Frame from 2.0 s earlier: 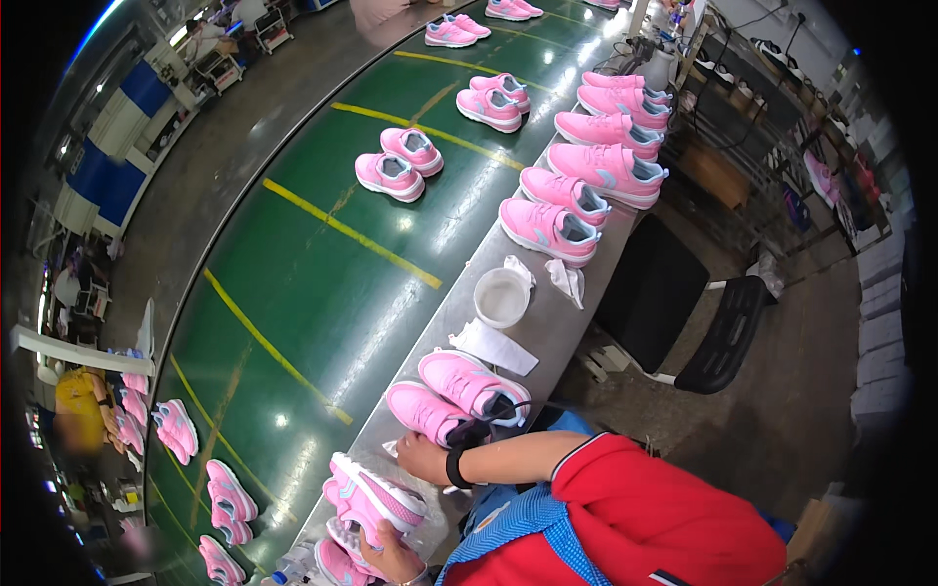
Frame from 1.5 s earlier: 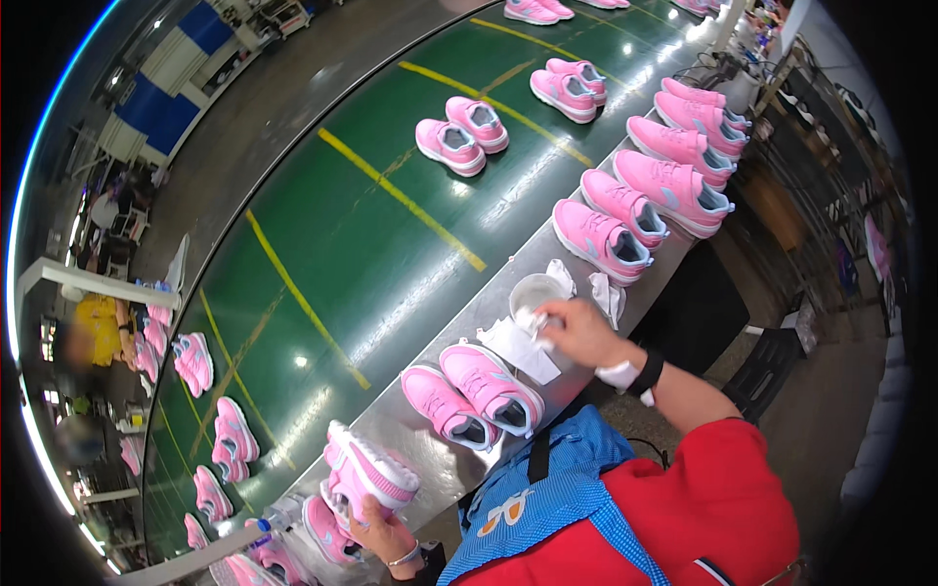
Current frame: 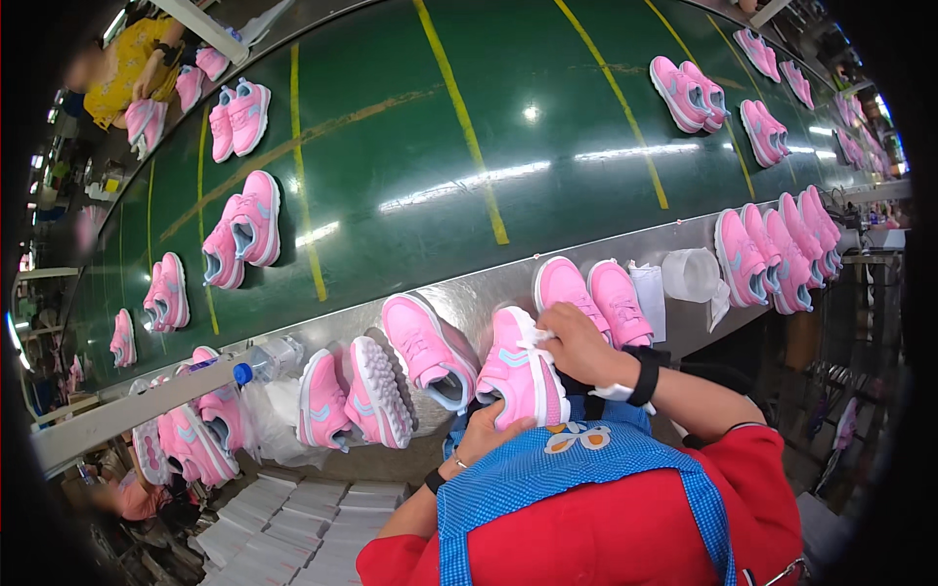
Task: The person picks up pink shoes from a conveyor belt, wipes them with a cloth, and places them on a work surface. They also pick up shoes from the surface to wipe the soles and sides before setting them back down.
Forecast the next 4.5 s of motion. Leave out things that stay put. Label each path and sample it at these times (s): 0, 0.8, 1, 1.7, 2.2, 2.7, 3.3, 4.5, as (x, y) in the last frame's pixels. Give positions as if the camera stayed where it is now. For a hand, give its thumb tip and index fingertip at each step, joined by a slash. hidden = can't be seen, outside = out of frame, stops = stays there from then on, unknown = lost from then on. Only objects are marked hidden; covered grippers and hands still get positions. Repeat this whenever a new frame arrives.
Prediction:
pink sneaker: (523, 369) (523, 371) (529, 368) (527, 367) (506, 358) (504, 360) stops
white wiping cloth: (536, 340) (526, 341) (520, 311) (539, 357) (715, 283) (689, 271) (602, 312) (508, 324)
right hand: (540, 343)/(541, 332) (530, 338)/(534, 332) (526, 311)/(527, 301) (552, 359)/(550, 348) (717, 277)/(713, 270) (697, 281)/(695, 265) (602, 309)/(601, 301) (511, 320)/(511, 318)

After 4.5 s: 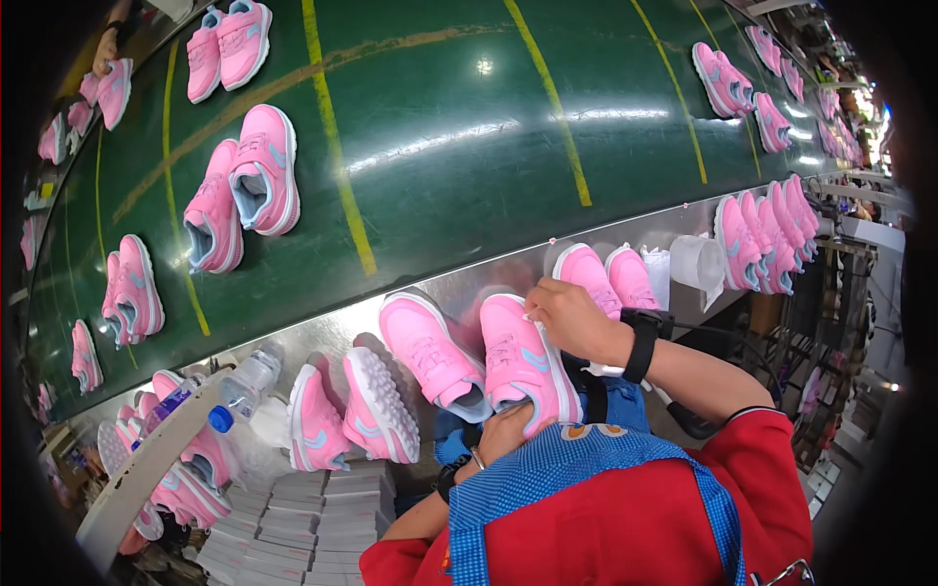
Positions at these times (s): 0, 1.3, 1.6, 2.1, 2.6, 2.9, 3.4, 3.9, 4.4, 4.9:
pink sneaker: (526, 363) (522, 360) (522, 360) (519, 360) (517, 359) (516, 360) stops
left hand: (554, 422)/(541, 403) (550, 420)/(533, 408) (548, 420)/(532, 406) (546, 420)/(531, 405) (543, 420)/(525, 410) (534, 422)/(523, 409) (536, 417)/(514, 413) (538, 417)/(513, 416) stops
right hand: (536, 314)/(536, 312) (543, 332)/(543, 329) (541, 334)/(540, 330) (545, 302)/(542, 297) (538, 318)/(537, 317) (535, 297)/(531, 296) (530, 338)/(520, 332) (528, 321)/(526, 315) (524, 313)/(521, 305) (525, 328)/(526, 325)

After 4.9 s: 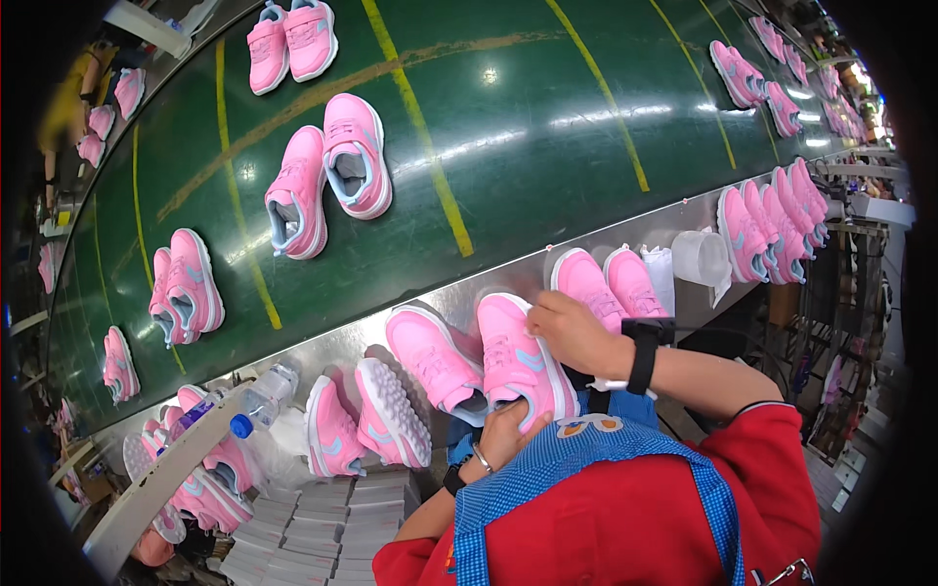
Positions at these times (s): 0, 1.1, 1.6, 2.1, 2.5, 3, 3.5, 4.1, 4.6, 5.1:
pink sneaker: (523, 360) (544, 375) (550, 378) stops
white wiping cloth: hidden (566, 355) (585, 357) (584, 349) (581, 350) (555, 356) (564, 376) (575, 371) stops
left hand: (550, 414)/(524, 419) (574, 427)/(559, 427) (577, 434)/(561, 430) (574, 428)/(558, 431) (575, 426)/(557, 426) (572, 426)/(559, 430) (575, 428)/(561, 436) (580, 434)/(569, 428) (582, 435)/(572, 425) (588, 434)/(575, 426)
right hand: (537, 330)/(537, 328) (556, 331)/(559, 325) (580, 333)/(577, 333) (586, 316)/(573, 312) (580, 318)/(569, 314) (542, 341)/(543, 329) (553, 358)/(552, 345) (563, 358)/(552, 344) stops

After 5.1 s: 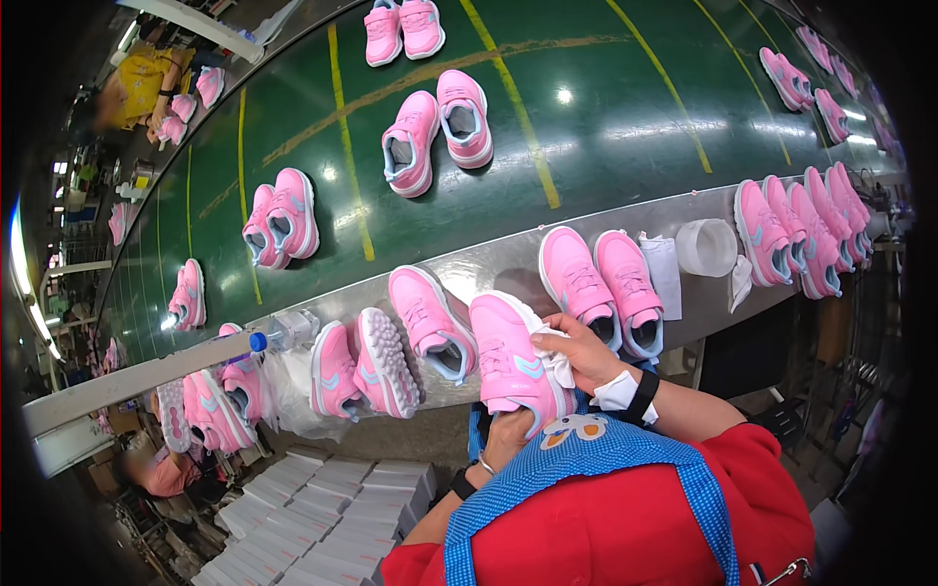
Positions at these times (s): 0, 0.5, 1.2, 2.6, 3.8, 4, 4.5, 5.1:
pink sneaker: (517, 359) (528, 356) (475, 298) (644, 73) stops
pink sneaker: (577, 284) (577, 284) (577, 284) (577, 284) (462, 355) (454, 360) (446, 357) (466, 326)
pink sneaker: (629, 292) (629, 292) (629, 292) (629, 292) (525, 370) (520, 369) (526, 364) (510, 325)
white wiping cloth: (555, 357) (560, 336) (583, 336) (674, 364) hidden hidden hidden (546, 347)
left hand: (554, 424)/(543, 413) (557, 427)/(548, 415) (526, 349)/(508, 342) (561, 247)/(562, 196) (441, 383)/(448, 353) (438, 376)/(443, 353) (447, 387)/(420, 345) (488, 369)/(436, 327)
right hand: (536, 338)/(534, 327) (540, 324)/(542, 314) (572, 315)/(559, 306) (683, 363)/(681, 351) (552, 387)/(541, 375) (547, 387)/(542, 364) (577, 384)/(573, 345) (546, 355)/(545, 315)

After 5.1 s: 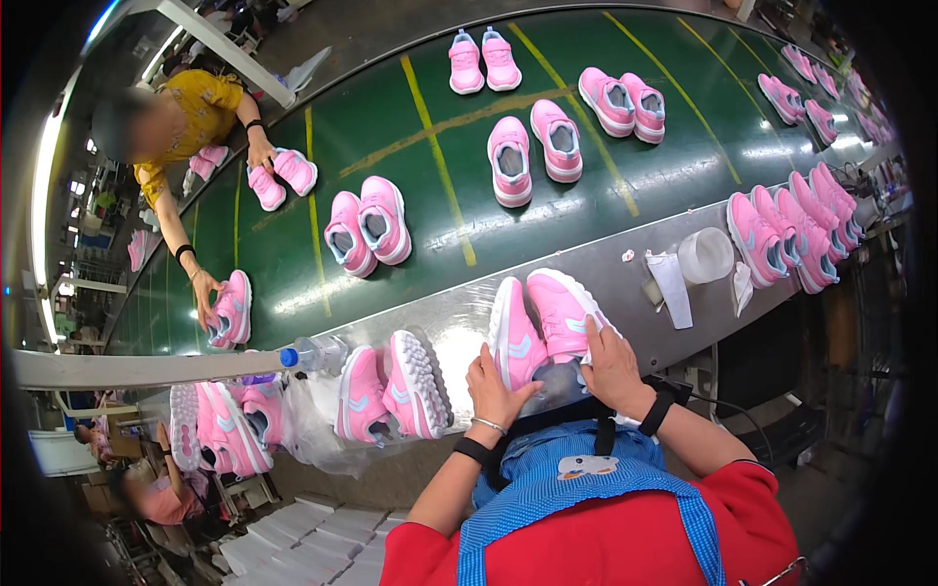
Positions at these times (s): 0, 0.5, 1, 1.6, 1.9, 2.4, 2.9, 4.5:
pink sneaker: (514, 337) (517, 340) (505, 329) (498, 323) (496, 334) (484, 327) (466, 315) (489, 356)
pink sneaker: (567, 315) (567, 313) (568, 322) (549, 316) (514, 317) (514, 317) (514, 317) (519, 331)
white wiping cloth: (591, 352) (590, 352) (607, 321) (600, 328) (515, 387) (521, 307) (497, 358) (605, 386)
left hand: (533, 384)/(483, 344) (504, 361)/(483, 338) (466, 334)/(493, 329) (462, 334)/(483, 326) (465, 350)/(475, 335) (460, 363)/(467, 348) (451, 326)/(441, 316) (489, 334)/(480, 329)
right hand: (590, 362)/(588, 320) (590, 358)/(593, 316) (591, 325)/(589, 321) (590, 333)/(597, 310) (530, 384)/(514, 368) (517, 318)/(518, 304) (503, 367)/(497, 349) (585, 381)/(589, 368)

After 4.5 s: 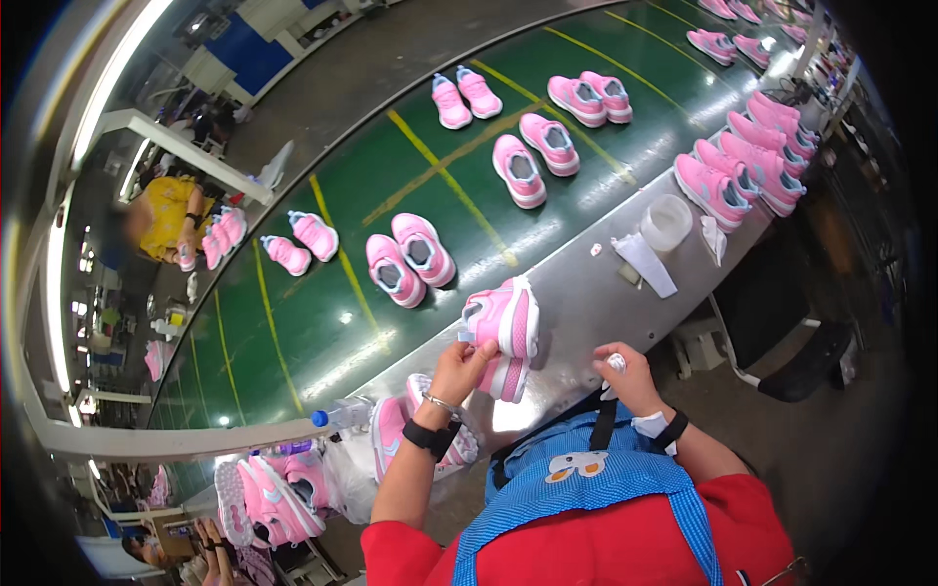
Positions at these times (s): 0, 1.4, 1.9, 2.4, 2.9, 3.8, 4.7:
pink sneaker: (501, 369) (501, 369) (484, 360) (488, 386) (484, 386) (462, 394) (476, 361)
pink sneaker: (504, 318) (462, 353) (506, 362) (518, 374) (517, 379) (481, 380) (461, 363)
white wiping cloth: (614, 365) (563, 391) (557, 367) hidden hidden (564, 390) (549, 384)
left hand: (494, 348)/(487, 349) (502, 378)/(485, 364) (487, 392)/(476, 372) (481, 415)/(489, 400) (475, 414)/(479, 394) (474, 429)/(425, 399) (487, 394)/(477, 375)
right hand: (594, 366)/(595, 354) (565, 380)/(556, 369) (541, 379)/(551, 347) (563, 380)/(552, 367) (563, 384)/(554, 365) (555, 385)/(547, 352) (541, 384)/(522, 366)

